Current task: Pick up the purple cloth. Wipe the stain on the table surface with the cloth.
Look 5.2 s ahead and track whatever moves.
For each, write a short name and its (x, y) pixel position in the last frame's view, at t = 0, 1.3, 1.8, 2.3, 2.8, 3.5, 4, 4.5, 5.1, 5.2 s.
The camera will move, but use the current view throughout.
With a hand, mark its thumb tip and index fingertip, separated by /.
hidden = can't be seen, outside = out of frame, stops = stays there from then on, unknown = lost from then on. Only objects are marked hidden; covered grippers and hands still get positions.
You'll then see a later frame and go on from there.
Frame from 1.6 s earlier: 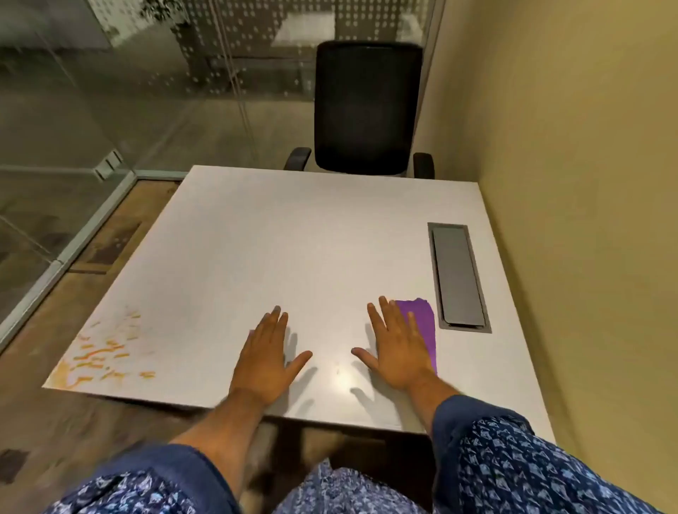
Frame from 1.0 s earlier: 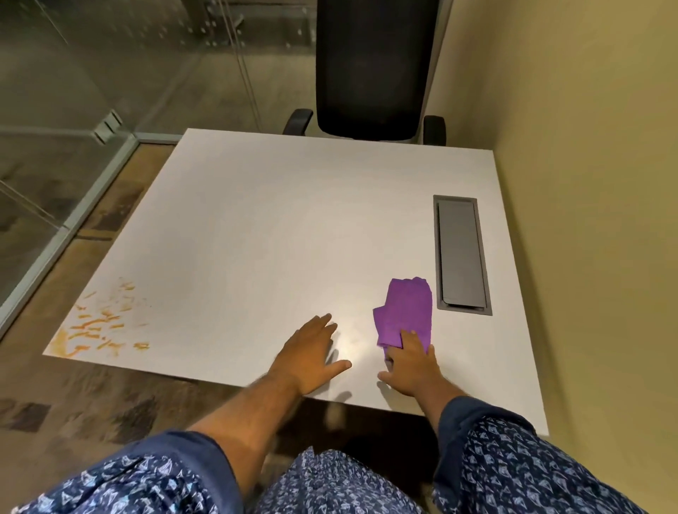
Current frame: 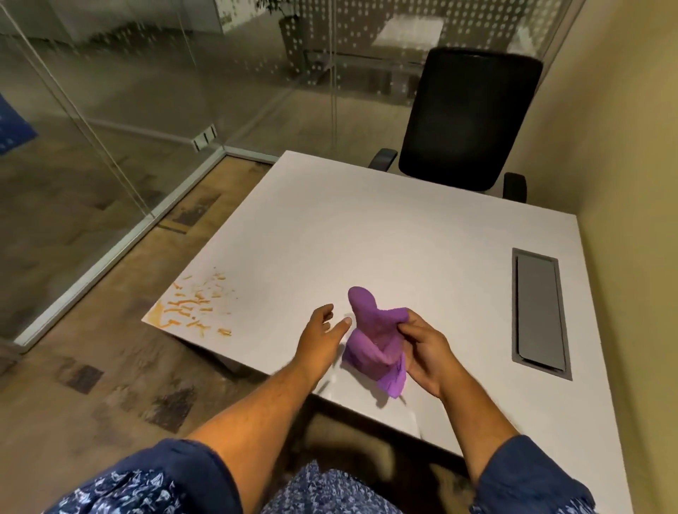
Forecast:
purple cloth: (375, 342) (126, 285) (216, 274) (209, 303) (242, 328) (219, 316) (216, 290) (191, 289) (156, 295) (172, 280)
left hand: (348, 318)/(335, 307) (118, 243)/(123, 245) (153, 253)/(159, 248) (191, 232)/(199, 229) (235, 249)/(250, 237) stops
right hand: (398, 329)/(385, 317) (152, 289)/(169, 280) (228, 280)/(235, 275) (217, 315)/(223, 305) (222, 333)/(246, 334) (207, 309)/(232, 311) (208, 287)/(232, 283) (190, 285)/(211, 284) (171, 284)/(184, 296) (185, 268)/(200, 279)

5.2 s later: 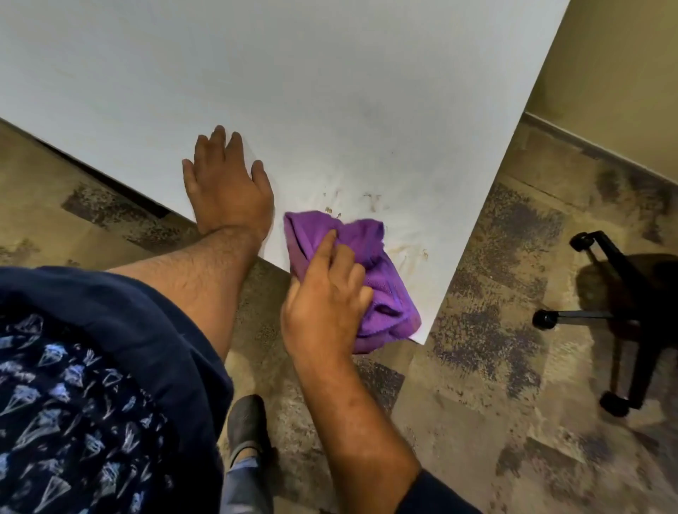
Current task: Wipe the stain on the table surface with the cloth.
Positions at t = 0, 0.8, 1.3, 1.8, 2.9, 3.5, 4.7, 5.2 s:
purple cloth: (353, 279) (391, 202) (396, 228) (377, 291) (392, 273) (383, 258) (409, 211) (415, 323)
left hand: (250, 163)/(228, 135) (236, 164)/(230, 134) (236, 165)/(234, 134) (227, 172)/(240, 147) (232, 172)/(243, 151) (232, 177)/(244, 148) stops
right hand: (296, 278)/(338, 234) (360, 199)/(357, 172) (358, 214)/(351, 188) (347, 300)/(322, 283) (354, 291)/(332, 272) (341, 255)/(330, 233) (386, 191)/(380, 166) (402, 334)/(384, 307)

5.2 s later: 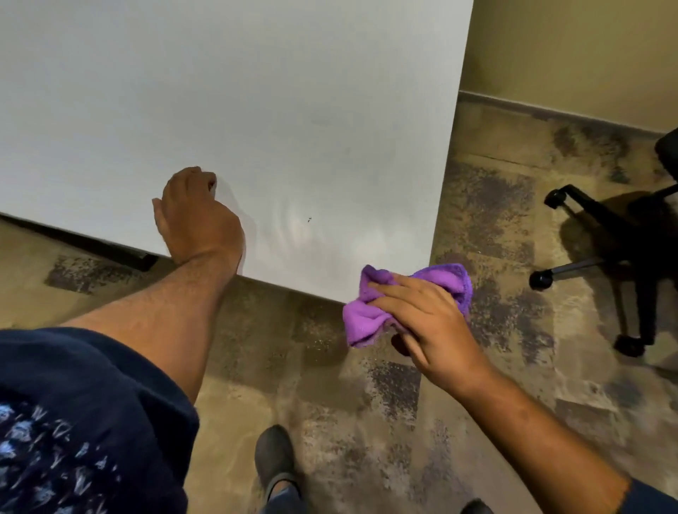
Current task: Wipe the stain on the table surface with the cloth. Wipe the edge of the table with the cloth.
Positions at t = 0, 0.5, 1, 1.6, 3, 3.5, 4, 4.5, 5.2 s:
purple cloth: (405, 302) (496, 292) (440, 312) (453, 308) (428, 351) (413, 350) (400, 394) (386, 384) (385, 353)
left hand: (199, 209)/(208, 179) (210, 195)/(213, 179) (335, 254)/(340, 209) (356, 267)/(346, 213) (337, 251)/(341, 207) (340, 254)/(342, 206) (309, 244)/(337, 215) (306, 246)/(335, 217) (306, 248)/(337, 220)
right hand: (395, 316)/(372, 295) (516, 281)/(514, 259) (455, 306)/(459, 297) (463, 302)/(469, 297) (423, 348)/(442, 339) (422, 350)/(433, 334) (412, 403)/(420, 388) (386, 392)/(402, 382) (384, 359)/(405, 354)

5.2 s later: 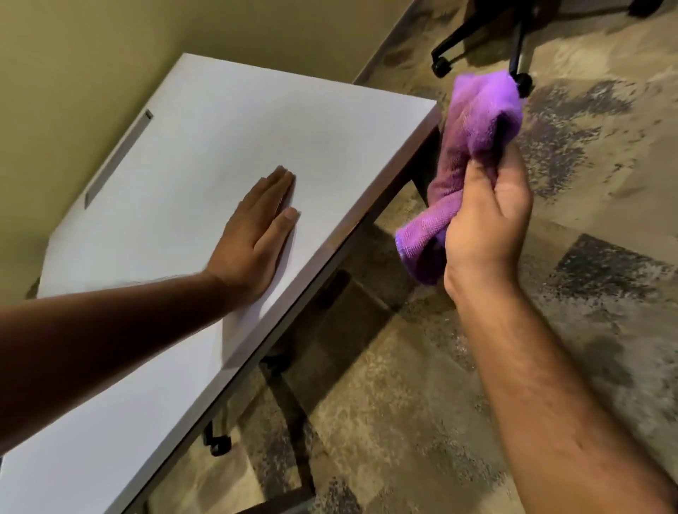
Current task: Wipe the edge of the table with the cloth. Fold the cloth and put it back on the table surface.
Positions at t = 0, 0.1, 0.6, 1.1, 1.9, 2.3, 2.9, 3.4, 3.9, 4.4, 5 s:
purple cloth: (464, 164) (450, 159) (331, 269) (445, 184) (452, 268) (405, 125) (361, 93) (314, 95) outside outside outside
left hand: (292, 207)/(289, 172) (291, 207)/(288, 173) (291, 209)/(289, 178) (279, 208)/(288, 177) (278, 206)/(276, 173) (275, 205)/(276, 178) (274, 205)/(276, 179) (275, 209)/(278, 183) outside outside outside
right hand: (470, 168)/(472, 134) (454, 156)/(454, 123) (337, 296)/(325, 262) (440, 217)/(444, 171) (461, 255)/(459, 221) (418, 100)/(396, 67) (360, 33)/(342, 27) (328, 22)/(313, 45) outside outside outside

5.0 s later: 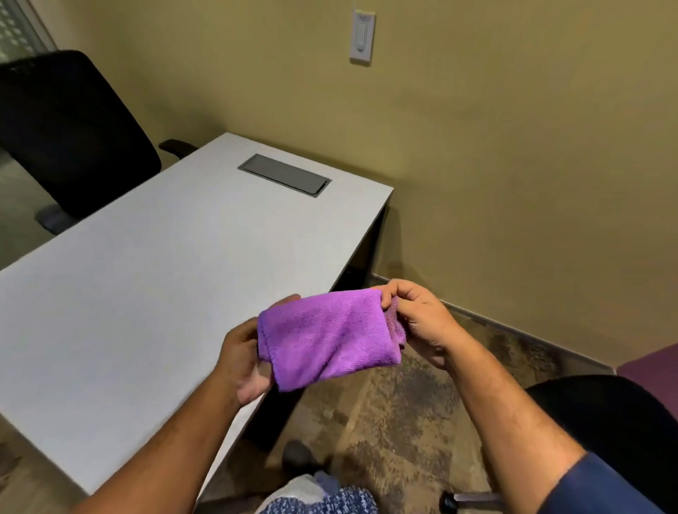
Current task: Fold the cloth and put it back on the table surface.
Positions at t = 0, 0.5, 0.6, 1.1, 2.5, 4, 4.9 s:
purple cloth: (331, 336) (336, 243) (338, 232) (350, 184) (316, 185) (317, 198) (319, 196)
left hand: (279, 315)/(302, 305) (320, 224)/(320, 221) (322, 201)/(327, 213) (346, 168)/(325, 172) (313, 185)/(308, 200) (315, 206)/(308, 207) (316, 196)/(304, 185)
right hand: (383, 311)/(385, 306) (356, 246)/(354, 229) (360, 242)/(357, 233) (365, 195)/(346, 164) (332, 185)/(313, 175) (324, 198)/(313, 186) (324, 198)/(311, 194)

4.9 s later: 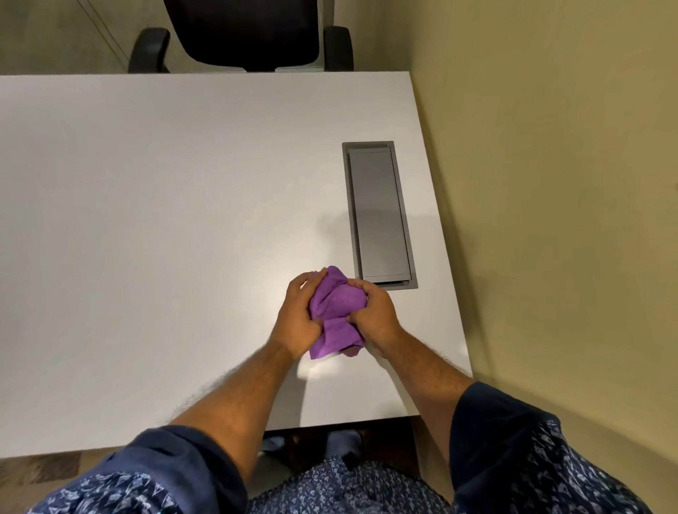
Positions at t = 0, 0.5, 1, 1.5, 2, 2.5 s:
left hand: (326, 313)/(329, 280) (330, 316)/(318, 285) (329, 333)/(305, 296) (341, 350)/(323, 297) (329, 353)/(328, 293) (322, 351)/(325, 342)
right hand: (346, 320)/(343, 290) (360, 289)/(356, 287) (332, 331)/(351, 288) (338, 335)/(346, 295) (335, 346)/(340, 306) (343, 334)/(345, 332)

